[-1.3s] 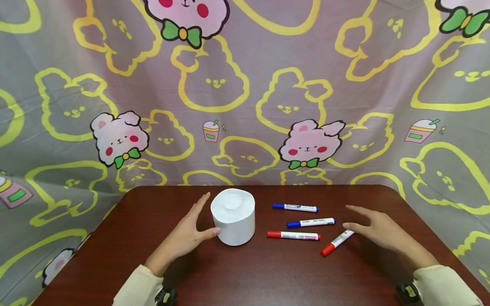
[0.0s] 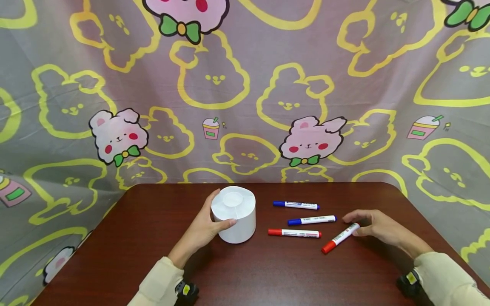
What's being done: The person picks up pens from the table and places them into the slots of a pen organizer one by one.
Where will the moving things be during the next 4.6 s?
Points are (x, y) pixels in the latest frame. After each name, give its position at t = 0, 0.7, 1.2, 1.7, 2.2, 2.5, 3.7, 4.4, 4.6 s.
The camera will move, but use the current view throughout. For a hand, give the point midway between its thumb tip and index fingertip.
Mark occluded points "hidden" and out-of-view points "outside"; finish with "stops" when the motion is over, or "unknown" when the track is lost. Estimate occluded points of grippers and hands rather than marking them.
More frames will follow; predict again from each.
red-capped marker: (341, 238) (339, 236) (340, 233) (344, 228) (343, 215) (333, 207) (282, 184) (258, 194) (254, 197)
right hand: (348, 228) (349, 233) (353, 231) (354, 224) (352, 207) (339, 196) (291, 170) (266, 180) (260, 184)

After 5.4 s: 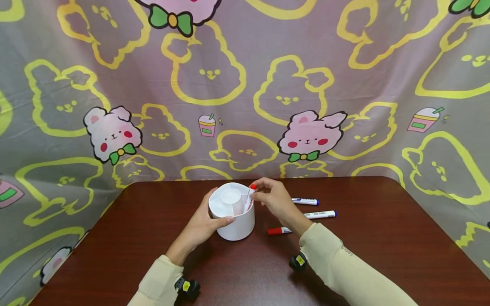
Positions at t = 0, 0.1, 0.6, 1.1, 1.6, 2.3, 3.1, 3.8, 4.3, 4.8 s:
right hand: (250, 192) (250, 193) (255, 192) (285, 193) (309, 195) (327, 204) (324, 214) (324, 218) (323, 210) (323, 203)

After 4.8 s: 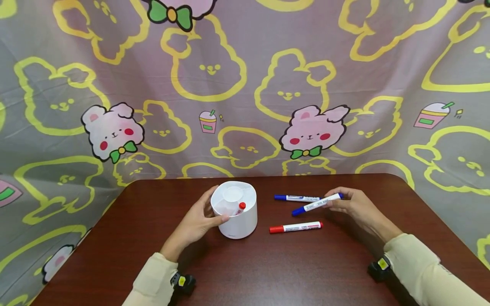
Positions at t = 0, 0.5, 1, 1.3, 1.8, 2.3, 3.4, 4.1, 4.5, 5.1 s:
blue-capped marker: (318, 204) (319, 201) (308, 191) (302, 185) (282, 178) (266, 179) (255, 191) (254, 193) (254, 194) (250, 198)
right hand: (326, 201) (326, 193) (315, 181) (309, 175) (288, 168) (274, 169) (258, 180) (254, 190) (253, 192) (265, 185)

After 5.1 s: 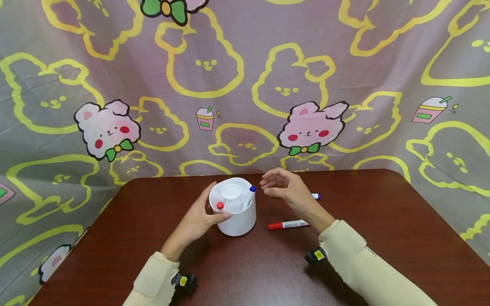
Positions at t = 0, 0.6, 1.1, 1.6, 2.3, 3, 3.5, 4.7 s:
blue-capped marker: (315, 196) (315, 196) (315, 196) (315, 196) (298, 193) (297, 194) (298, 193) (306, 181)
right hand: (263, 185) (291, 184) (306, 185) (308, 187) (305, 192) (307, 200) (306, 198) (306, 179)

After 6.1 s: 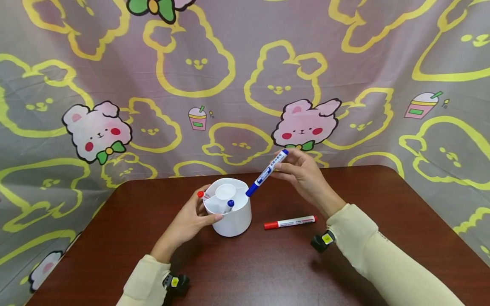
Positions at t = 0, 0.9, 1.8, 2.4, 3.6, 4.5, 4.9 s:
blue-capped marker: (266, 173) (249, 183) (246, 188) (245, 190) (237, 200) stops
right hand: (275, 160) (257, 168) (252, 174) (249, 180) (255, 188) (295, 196) (302, 205)

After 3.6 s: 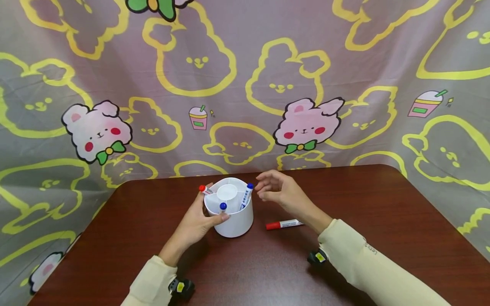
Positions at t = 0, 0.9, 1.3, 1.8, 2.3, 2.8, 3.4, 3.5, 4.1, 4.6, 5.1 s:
red-capped marker: (291, 223) (291, 223) (291, 223) (291, 223) (293, 222) (293, 224) (292, 221) (292, 220) (293, 213) (295, 205) (294, 196)
right hand: (257, 189) (298, 197) (305, 206) (306, 213) (304, 221) (305, 226) (303, 221) (302, 220) (301, 209) (301, 199) (298, 186)

